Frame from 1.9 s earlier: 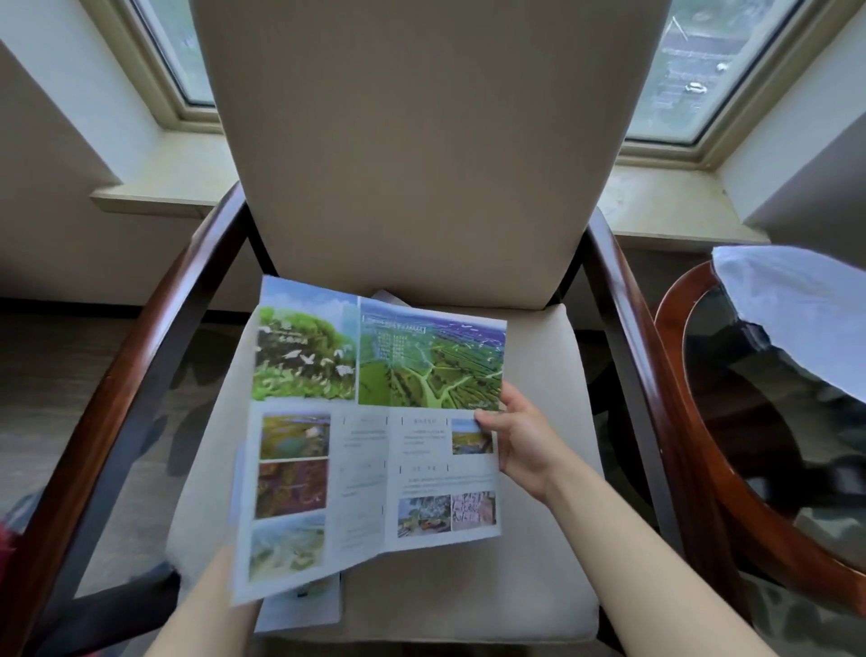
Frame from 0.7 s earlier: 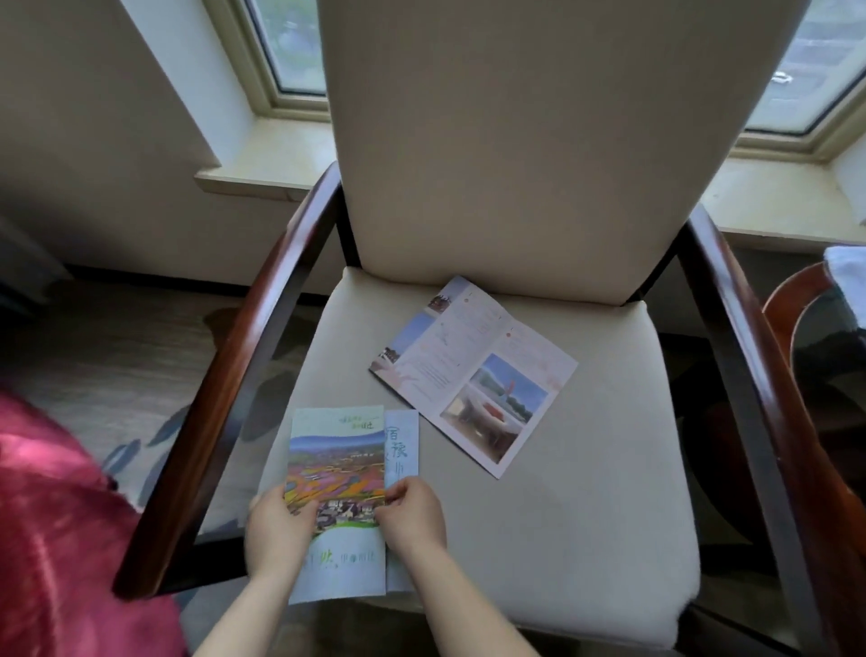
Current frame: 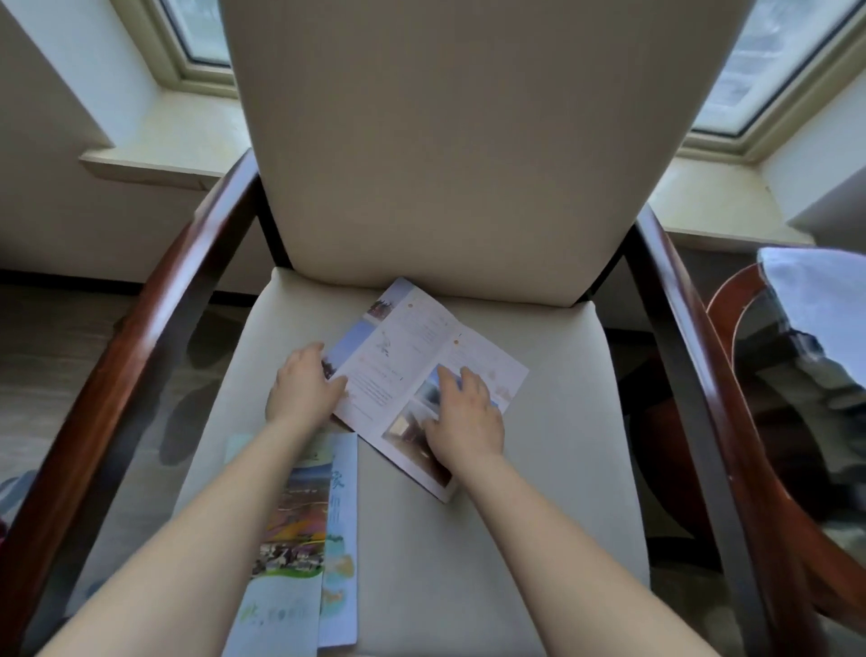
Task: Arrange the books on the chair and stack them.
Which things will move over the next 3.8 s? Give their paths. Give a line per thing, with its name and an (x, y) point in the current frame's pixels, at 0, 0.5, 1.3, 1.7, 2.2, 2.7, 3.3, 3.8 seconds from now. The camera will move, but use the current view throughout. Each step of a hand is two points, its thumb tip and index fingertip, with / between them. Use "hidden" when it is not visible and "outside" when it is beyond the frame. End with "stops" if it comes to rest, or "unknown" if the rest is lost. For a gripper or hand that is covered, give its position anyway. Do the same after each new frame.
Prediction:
pink fold-out brochure: (422, 383) (425, 375) (443, 377) (452, 374) (480, 361) (484, 350) (486, 358) (518, 332)
left hand: (343, 375)/(320, 345) (365, 373)/(342, 351) (364, 385)/(333, 361) (442, 408)/(452, 371) (429, 356)/(367, 340) (410, 330)/(426, 339) (371, 344)/(360, 345) (384, 337)/(383, 331)
right hand: (437, 414)/(445, 368) (441, 419)/(443, 382) (460, 412)/(460, 376) (498, 350)/(494, 374) (510, 375)/(504, 340) (479, 364)/(487, 337) (536, 344)/(541, 331) (579, 320)/(575, 302)

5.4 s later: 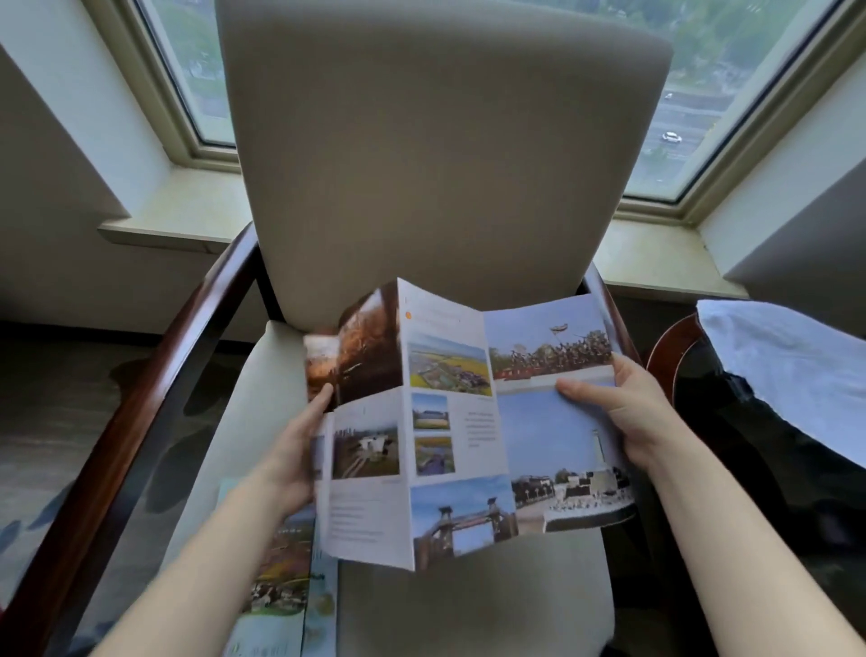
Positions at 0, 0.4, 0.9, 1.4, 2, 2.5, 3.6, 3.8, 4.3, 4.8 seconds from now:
green brochure with colorful fields cover: (280, 569) (280, 569) (280, 569) (280, 569) (280, 569) (280, 569) (280, 569) outside (6, 583) hidden
light blue booklet: (322, 589) (322, 589) (322, 589) (322, 589) (322, 589) (322, 589) (322, 589) (97, 642) outside hidden
pink fold-out brochure: (467, 427) (435, 403) (417, 398) (423, 364) (403, 370) (336, 387) (277, 571) (296, 567) (315, 510) outside
left hand: (344, 388)/(376, 407) (338, 359)/(318, 359) (387, 369)/(329, 370) (438, 369)/(442, 368) (340, 358)/(353, 352) (323, 377)/(334, 372) (245, 573)/(219, 567) (254, 568)/(237, 564) (266, 507)/(257, 498) unknown
right hand: (555, 390)/(563, 359) (535, 374)/(532, 358) (473, 398)/(456, 370) (403, 421)/(389, 369) (477, 377)/(470, 364) (356, 394)/(389, 372) (310, 571)/(342, 545) (313, 565)/(335, 551) (344, 508)/(344, 494) outside

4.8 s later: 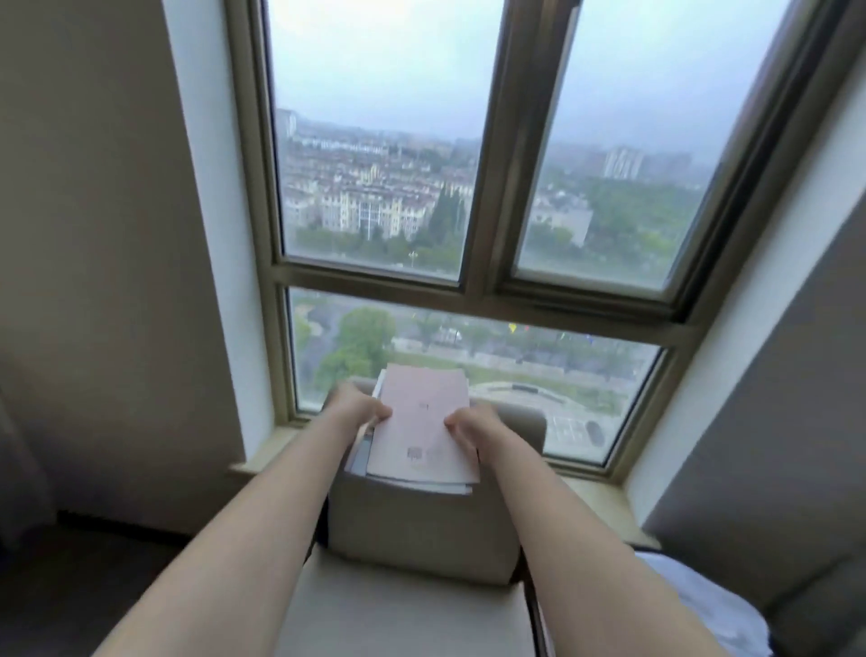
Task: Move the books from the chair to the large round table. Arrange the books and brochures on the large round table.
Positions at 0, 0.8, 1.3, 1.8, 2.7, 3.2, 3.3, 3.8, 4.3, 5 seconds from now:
light blue booklet: (357, 458) (796, 429) hidden hidden hidden hidden hidden hidden hidden hidden
pink fold-out brochure: (421, 424) (845, 368) hidden hidden hidden hidden hidden hidden hidden hidden
left hand: (392, 414)/(373, 409) (794, 344)/(747, 322) unknown
right hand: (451, 423)/(450, 424) outside unknown

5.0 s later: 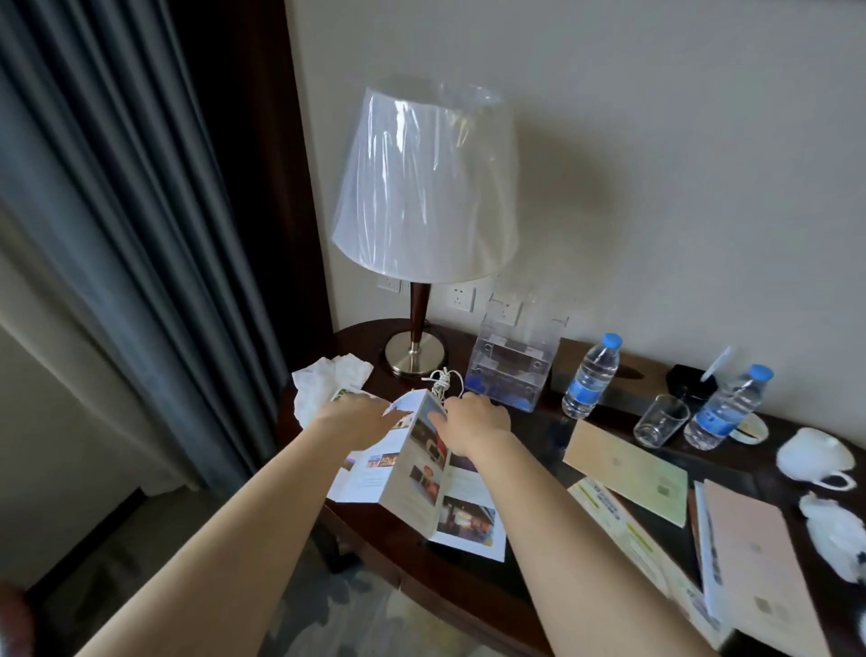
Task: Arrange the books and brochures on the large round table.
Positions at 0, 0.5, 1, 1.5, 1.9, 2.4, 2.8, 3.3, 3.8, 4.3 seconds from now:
brochure with horse statue cover: (417, 474) (397, 453) (389, 459) (396, 451) (404, 433) (435, 456) (439, 486) (476, 483) (731, 523) (764, 558)
left hand: (402, 418)/(382, 433) (330, 442)/(320, 439) (305, 468)/(291, 453) (310, 441)/(318, 449) (408, 492)/(400, 489) (411, 456)/(390, 465) (421, 492)/(423, 483) (458, 497)/(465, 480) (709, 525)/(694, 509) (735, 558)/(722, 549)
right hand: (435, 408)/(455, 410) (369, 438)/(396, 415) (378, 461)/(394, 419) (387, 459)/(400, 437) (410, 427)/(434, 433) (456, 465)/(456, 454) (457, 493)/(470, 492) (506, 492)/(505, 497) (787, 551)/(773, 536) (804, 591)/(806, 585)

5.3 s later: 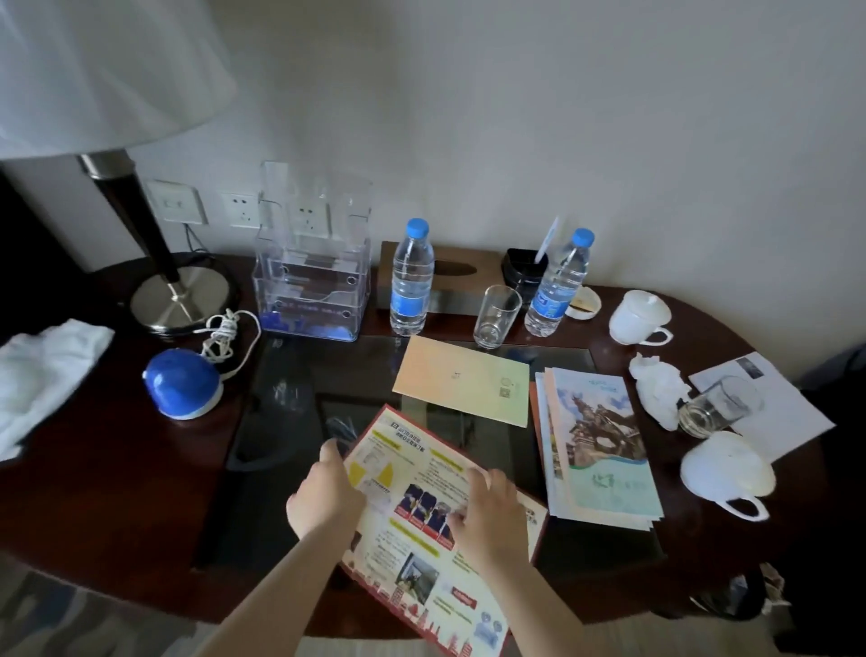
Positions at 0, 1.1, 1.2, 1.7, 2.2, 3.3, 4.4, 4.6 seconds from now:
red and yellow safety leaflet: (433, 528) (328, 472) (325, 462) (308, 421) (332, 416) (583, 382) (601, 450) (601, 451)
peach-green brochure with blossom cover: (463, 381) (463, 381) (463, 381) (463, 381) (463, 381) (463, 381) (465, 378) (455, 407)
left hand: (361, 491)/(330, 444) (308, 463)/(301, 456) (305, 453)/(307, 450) (288, 419)/(297, 412) (280, 415)/(291, 407) (554, 380)/(534, 357) (480, 428)/(474, 388) (451, 450)/(457, 417)
right hand: (448, 501)/(461, 469) (356, 447)/(338, 433) (353, 439)/(347, 422) (385, 429)/(394, 436) (383, 428)/(373, 425) (650, 400)/(628, 378) (603, 415)/(604, 407) (554, 409)/(548, 398)

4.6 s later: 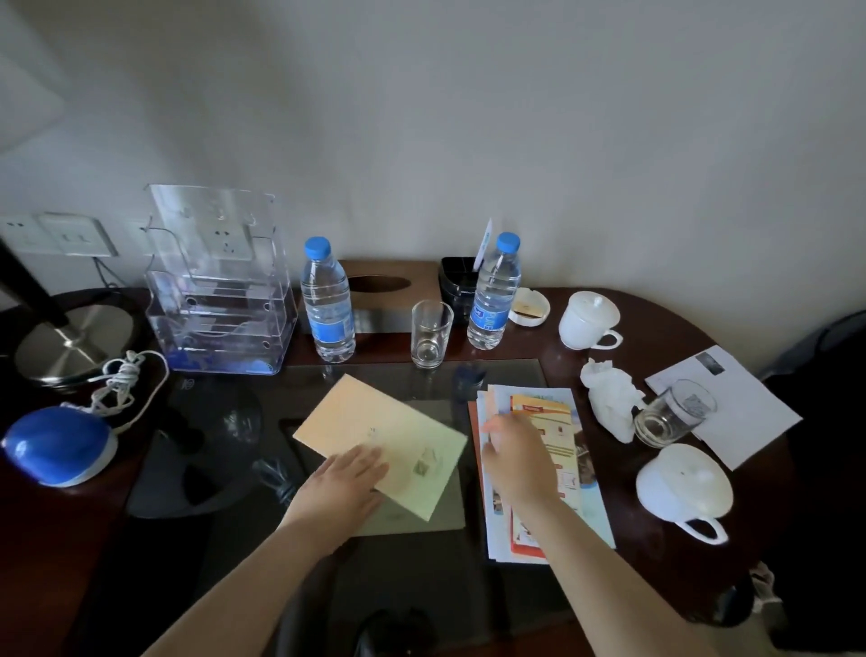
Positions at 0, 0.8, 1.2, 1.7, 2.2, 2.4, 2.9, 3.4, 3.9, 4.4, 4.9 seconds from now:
pink fold-out brochure: (496, 456) (496, 456) (496, 456) (496, 456) (496, 456) (496, 456) (496, 456) (496, 456) (496, 456) (496, 456) (486, 423)
brochure with horse statue cover: (587, 481) (587, 481) (587, 481) (587, 481) (587, 481) (587, 481) (587, 481) (587, 481) (587, 481) (587, 481) (563, 498)
red and yellow safety leaflet: (544, 474) (544, 474) (544, 474) (544, 474) (544, 474) (544, 474) (544, 474) (544, 474) (544, 474) (544, 480) (514, 495)
peach-green brochure with blossom cover: (382, 442) (285, 494) (188, 502) (147, 536) (147, 457) (165, 465) (189, 446) (240, 465) (284, 507) stops
left hand: (380, 490)/(389, 451) (309, 442)/(320, 467) (155, 435)/(171, 437) (104, 478)/(123, 481) (159, 432)/(186, 444) (146, 451)/(161, 446) (144, 497)/(142, 487) (189, 499)/(194, 484) (245, 510)/(242, 491) (501, 453)/(472, 450) (502, 457)/(478, 459)
right hand: (487, 435)/(482, 423) (314, 487)/(308, 462) (230, 457)/(250, 456) (252, 530)/(260, 514) (96, 462)/(110, 462) (216, 471)/(275, 445) (251, 468)/(251, 472) (277, 486)/(281, 498) (335, 486)/(358, 474) (555, 465)/(595, 477) (525, 489)/(548, 498)

